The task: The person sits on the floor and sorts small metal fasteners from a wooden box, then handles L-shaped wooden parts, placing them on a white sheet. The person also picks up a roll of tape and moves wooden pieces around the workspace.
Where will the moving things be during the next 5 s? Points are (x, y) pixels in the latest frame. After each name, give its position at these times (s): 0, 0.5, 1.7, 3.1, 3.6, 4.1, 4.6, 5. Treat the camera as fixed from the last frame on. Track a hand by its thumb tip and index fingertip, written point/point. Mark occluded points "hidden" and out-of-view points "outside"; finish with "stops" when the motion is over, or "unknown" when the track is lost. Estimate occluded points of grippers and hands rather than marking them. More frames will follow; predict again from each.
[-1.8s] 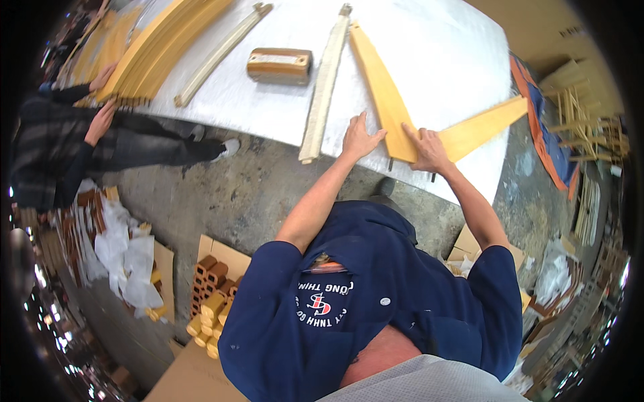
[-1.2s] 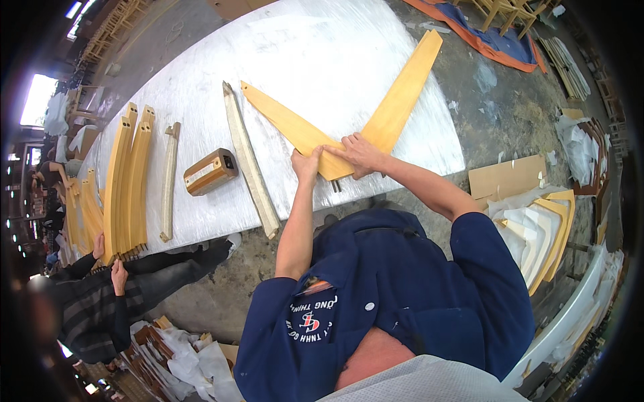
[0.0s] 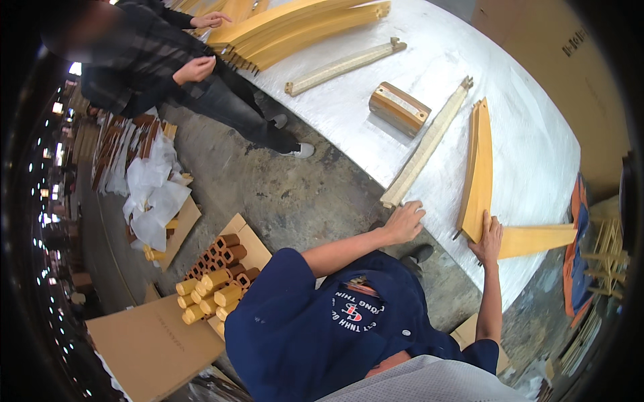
left hand: (420, 225)/(422, 212) (404, 255)/(408, 246) (510, 293)/(514, 292) (445, 379)/(447, 377) (455, 377)/(457, 374) (456, 386)/(456, 383) (480, 394)/(482, 391) (516, 376)/(518, 374)
right hand: (475, 242)/(489, 211) (434, 300)/(452, 293) (390, 389)/(383, 387) (339, 399)/(335, 394) (375, 391)/(373, 386) outside outside outside

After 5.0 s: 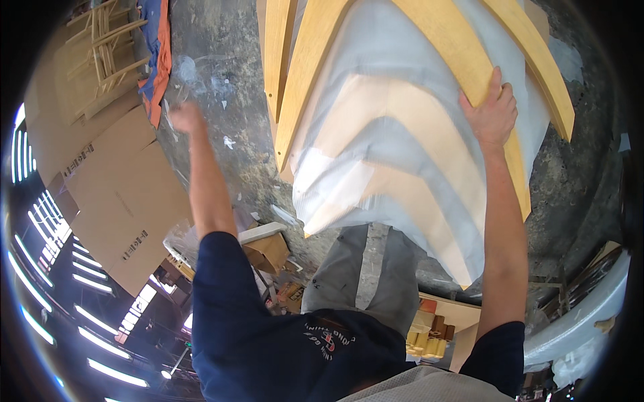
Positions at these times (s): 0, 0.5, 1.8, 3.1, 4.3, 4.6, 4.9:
pair of V-shaped yellow wooden legs: (433, 15) outside (439, 18) (468, 66) (320, 361) (264, 353) (225, 327)
left hand: (197, 86)/(193, 89) outside (313, 79)/(295, 73) (338, 109)/(308, 95) (291, 376)/(303, 350) (277, 368)/(288, 352) (256, 357)/(261, 341)
right hand: (473, 95)/(505, 73) (470, 99)/(502, 74) (474, 91)/(502, 74) (507, 221)/(527, 216) (278, 355)/(254, 344) (238, 349)/(231, 347) (212, 342)/(212, 344)

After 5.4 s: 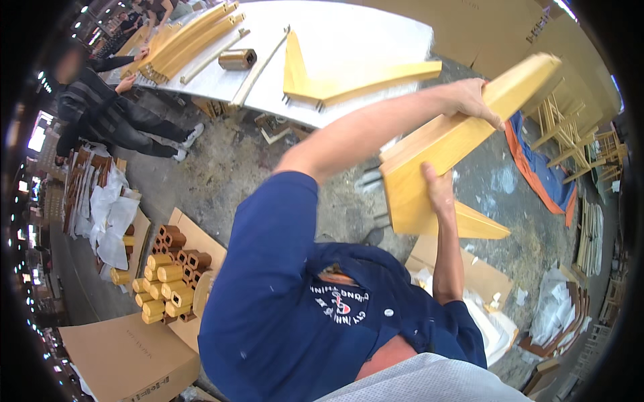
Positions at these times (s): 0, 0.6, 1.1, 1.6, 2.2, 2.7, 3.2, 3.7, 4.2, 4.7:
pair of V-shaped yellow wooden legs: (413, 186) (343, 137) (294, 109) (299, 101) (306, 99) (311, 92) (312, 82) (315, 85) (312, 84) (531, 289)
left hand: (494, 121)/(477, 94) (313, 56)/(317, 53) (274, 57)/(281, 58) (285, 53)/(291, 55) (278, 82)/(282, 91) (288, 72)/(293, 79) (287, 76)/(281, 77) (324, 83)/(325, 88) (325, 86)/(325, 91) (294, 188)/(295, 190)
right hand: (423, 163)/(426, 150) (323, 127)/(351, 114) (272, 96)/(293, 95) (282, 77)/(300, 79) (327, 91)/(329, 106) (334, 82)/(340, 94) (332, 74)/(354, 71) (299, 75)/(315, 85) (297, 77)/(310, 86) (348, 172)/(357, 162)

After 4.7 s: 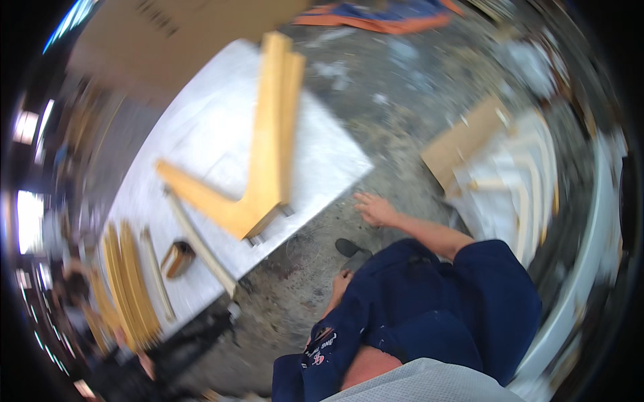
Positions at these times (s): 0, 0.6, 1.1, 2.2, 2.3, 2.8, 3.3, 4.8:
white foam wrapping sheet: (508, 191) (508, 191) (529, 211) (547, 189) (552, 194) (555, 202) (510, 314) outside
left hand: (348, 269)/(347, 268) (410, 224)/(403, 224) (492, 178)/(491, 163) (544, 206)/(542, 205) (556, 205)/(555, 205) (553, 232)/(553, 229) (542, 240)/(552, 236) outside
right hand: (365, 214)/(359, 201) (476, 263)/(476, 264) (441, 338)/(437, 342) (537, 225)/(527, 222) (543, 226)/(534, 224) (556, 226)/(550, 228) (522, 350)/(517, 350) outside

